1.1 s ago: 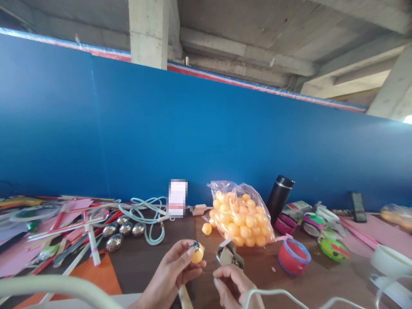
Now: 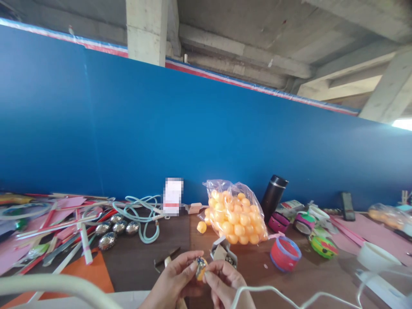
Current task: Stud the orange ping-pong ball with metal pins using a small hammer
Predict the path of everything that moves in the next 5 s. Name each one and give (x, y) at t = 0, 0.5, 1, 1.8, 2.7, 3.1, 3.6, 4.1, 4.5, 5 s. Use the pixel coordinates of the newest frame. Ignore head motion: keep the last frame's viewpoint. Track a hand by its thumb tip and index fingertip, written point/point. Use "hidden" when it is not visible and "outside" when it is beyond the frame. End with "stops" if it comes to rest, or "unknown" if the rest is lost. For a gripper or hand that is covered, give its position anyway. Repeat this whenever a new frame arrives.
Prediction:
right hand: (208, 270)/(206, 275) (209, 271)/(208, 275) (210, 271)/(210, 276) (210, 273)/(212, 279) (210, 273)/(212, 280) (209, 274)/(211, 279) (208, 273)/(211, 275) (208, 274)/(211, 277) (208, 274)/(210, 279) (208, 274)/(203, 264)

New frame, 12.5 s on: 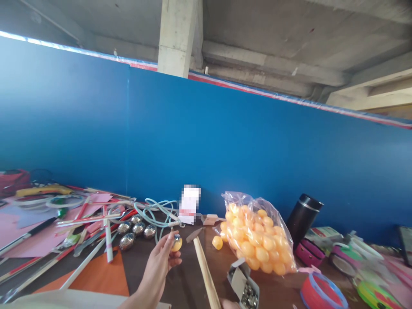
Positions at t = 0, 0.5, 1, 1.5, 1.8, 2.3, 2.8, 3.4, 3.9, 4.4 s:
orange ping-pong ball partly studded with metal pins: (176, 242) (176, 243) (177, 244) (179, 245) (179, 246) (180, 247) (181, 247) (210, 286) (217, 293) (216, 293)
left hand: (176, 235)/(177, 232) (176, 237)/(177, 233) (177, 238)/(179, 236) (178, 239)/(180, 236) (179, 238)/(182, 237) (181, 239)/(182, 238) (181, 239)/(183, 237) (210, 270)/(212, 269) (220, 286)/(220, 282) (217, 284)/(218, 282)

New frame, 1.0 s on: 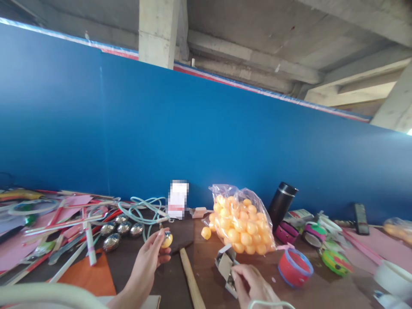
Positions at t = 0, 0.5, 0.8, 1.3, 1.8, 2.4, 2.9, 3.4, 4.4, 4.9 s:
orange ping-pong ball partly studded with metal pins: (166, 239) (167, 239) (168, 240) (168, 241) (169, 241) (198, 273) (204, 278) stops
left hand: (165, 233)/(167, 230) (167, 233)/(169, 231) (168, 233)/(170, 231) (169, 233)/(171, 232) (169, 233)/(172, 231) (198, 259)/(200, 258) (207, 271)/(207, 268) stops
right hand: (239, 270)/(235, 270) (236, 276)/(233, 281) (237, 277)/(234, 282) (236, 276)/(232, 279) (237, 265)/(236, 269) (216, 281)/(215, 287) (211, 287)/(209, 291) (213, 284)/(211, 287) (214, 285)/(213, 290) (214, 283)/(213, 292)

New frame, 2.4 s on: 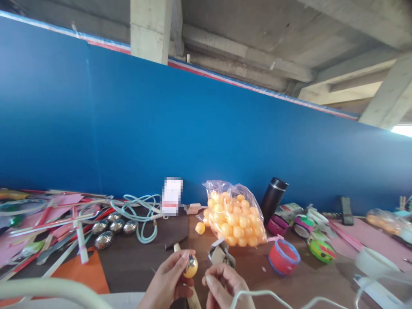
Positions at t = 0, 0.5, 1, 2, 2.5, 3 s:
left hand: (190, 252)/(193, 251) (199, 263)/(200, 260) stops

